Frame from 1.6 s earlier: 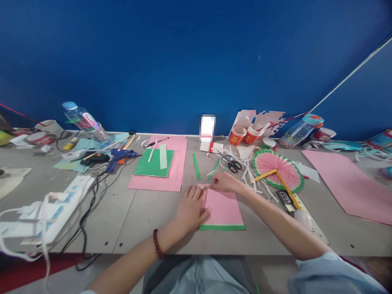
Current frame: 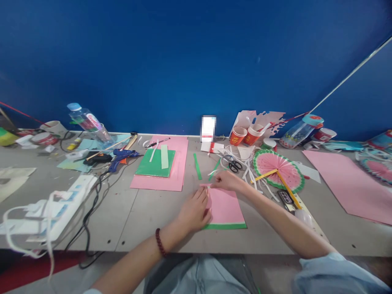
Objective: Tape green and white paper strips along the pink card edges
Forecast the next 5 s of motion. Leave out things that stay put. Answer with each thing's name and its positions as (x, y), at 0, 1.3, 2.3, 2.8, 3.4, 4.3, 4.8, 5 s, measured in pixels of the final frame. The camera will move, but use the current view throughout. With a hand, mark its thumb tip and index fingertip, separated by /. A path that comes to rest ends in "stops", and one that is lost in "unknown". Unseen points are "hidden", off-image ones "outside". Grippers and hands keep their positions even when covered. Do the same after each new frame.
right hand: (211, 186)/(221, 186) (213, 186)/(223, 187) (217, 187)/(228, 188) (223, 185)/(234, 188) (225, 185)/(234, 189) (235, 183)/(236, 184) (235, 200)/(225, 190) (234, 201)/(224, 189)

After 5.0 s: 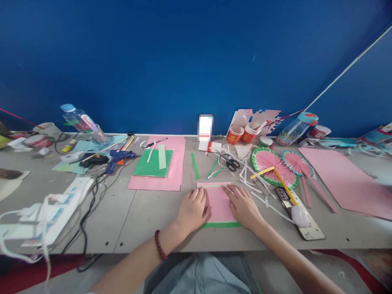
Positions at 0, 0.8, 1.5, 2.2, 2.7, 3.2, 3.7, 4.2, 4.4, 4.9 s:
green paper strip: (195, 166) (195, 166) (194, 163) (194, 166) (191, 165) (193, 163) (211, 176) (210, 183) (209, 188) (209, 172)
left hand: (209, 207)/(208, 192) (201, 196)/(201, 192) (195, 175)/(198, 176) (194, 180)/(195, 183) (193, 177)/(193, 179) (193, 176)/(194, 178) (204, 185)/(211, 186) (201, 198)/(203, 194) (207, 212)/(209, 199) (205, 219)/(205, 202)
right hand: (232, 199)/(222, 188) (230, 198)/(222, 187) (229, 198)/(223, 188) (236, 187)/(229, 185) (234, 167)/(228, 165) (217, 172)/(212, 171) (216, 173)/(205, 179) (211, 183)/(216, 185) (209, 188)/(214, 190) (209, 171)/(212, 175)

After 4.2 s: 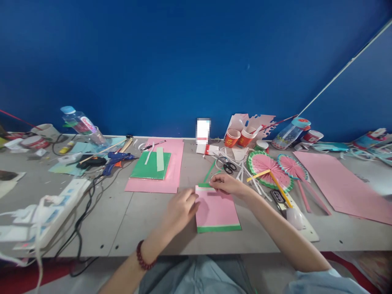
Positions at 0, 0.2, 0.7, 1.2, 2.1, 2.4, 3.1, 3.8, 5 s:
green paper strip: (206, 185) (205, 190) (207, 174) (194, 171) (202, 171) stops
white tape roll: hidden hidden hidden hidden (220, 162) (224, 154) (194, 162) (194, 163) (197, 163)
left hand: (198, 200)/(200, 196) (203, 214)/(205, 201) (202, 221)/(202, 204) (200, 208)/(203, 200) (189, 175)/(190, 176) (188, 175)/(191, 174) (196, 175)/(196, 168) (190, 171)/(193, 166) (191, 169)/(189, 168)
right hand: (208, 185)/(213, 188) (206, 189)/(211, 193) (207, 173)/(209, 177) (194, 170)/(192, 172) (225, 167)/(223, 169) (228, 153)/(228, 157) (202, 175)/(200, 175) (196, 172)/(194, 171) (193, 172)/(193, 171)

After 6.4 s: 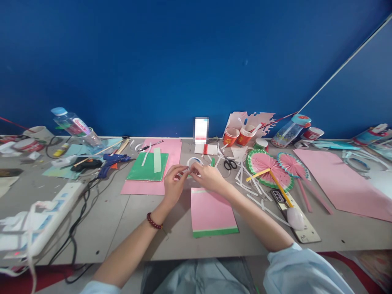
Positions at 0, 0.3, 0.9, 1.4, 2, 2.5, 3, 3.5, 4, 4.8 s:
pink card with green edge: (213, 212) (213, 212) (213, 212) (213, 212) (212, 210) (209, 199) (202, 196) (204, 191) (202, 204) (199, 209)
white tape roll: (195, 166) (195, 166) (202, 170) (211, 163) (220, 167) (219, 166) (218, 172) (209, 172) (215, 168) (210, 169)
left hand: (188, 171)/(188, 168) (188, 171)/(188, 173) (187, 169)/(185, 171) (189, 172)/(186, 167) (199, 191)/(196, 191) (197, 178)/(197, 173) (195, 177)/(197, 175) (195, 175)/(196, 173) (197, 178)/(194, 176) (192, 172)/(190, 174)
right hand: (191, 173)/(191, 172) (192, 172)/(192, 169) (199, 169)/(198, 171) (208, 163)/(205, 164) (218, 158)/(216, 159) (212, 165)/(213, 166) (216, 176)/(215, 178) (205, 173)/(204, 175) (211, 166)/(212, 168) (211, 170)/(204, 171)

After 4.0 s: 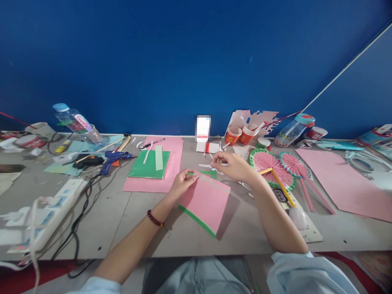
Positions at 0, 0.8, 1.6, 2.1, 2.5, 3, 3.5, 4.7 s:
white tape roll: (217, 167) (213, 168) (208, 171) (211, 168) (209, 159) (206, 157) (212, 153) (206, 160)
white tape strip: hidden hidden (194, 167) (196, 165) (198, 165) (205, 172) (208, 178) (203, 177)
left hand: (199, 176)/(196, 174) (194, 170)/(192, 172) (186, 167)/(185, 169) (185, 166)/(184, 167) (188, 172)/(190, 170) (199, 191)/(206, 193) (207, 195)/(212, 195) (196, 186)/(198, 181)
right hand: (214, 164)/(214, 166) (214, 168)/(206, 169) (209, 164)/(205, 166) (212, 164)/(209, 167) (211, 162)/(209, 163) (208, 161)/(205, 161) (212, 154)/(210, 154) (208, 176)/(210, 180)

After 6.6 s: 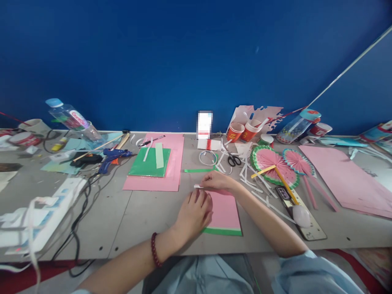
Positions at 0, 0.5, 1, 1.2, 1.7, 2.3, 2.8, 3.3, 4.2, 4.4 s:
right hand: (198, 187)/(202, 189) (200, 185)/(203, 188) (202, 185)/(204, 189) (202, 185)/(205, 189) (204, 185)/(206, 189) (204, 185)/(207, 189) (204, 185)/(206, 188) (202, 185)/(208, 188) (206, 185)/(211, 185) (206, 185)/(211, 184)

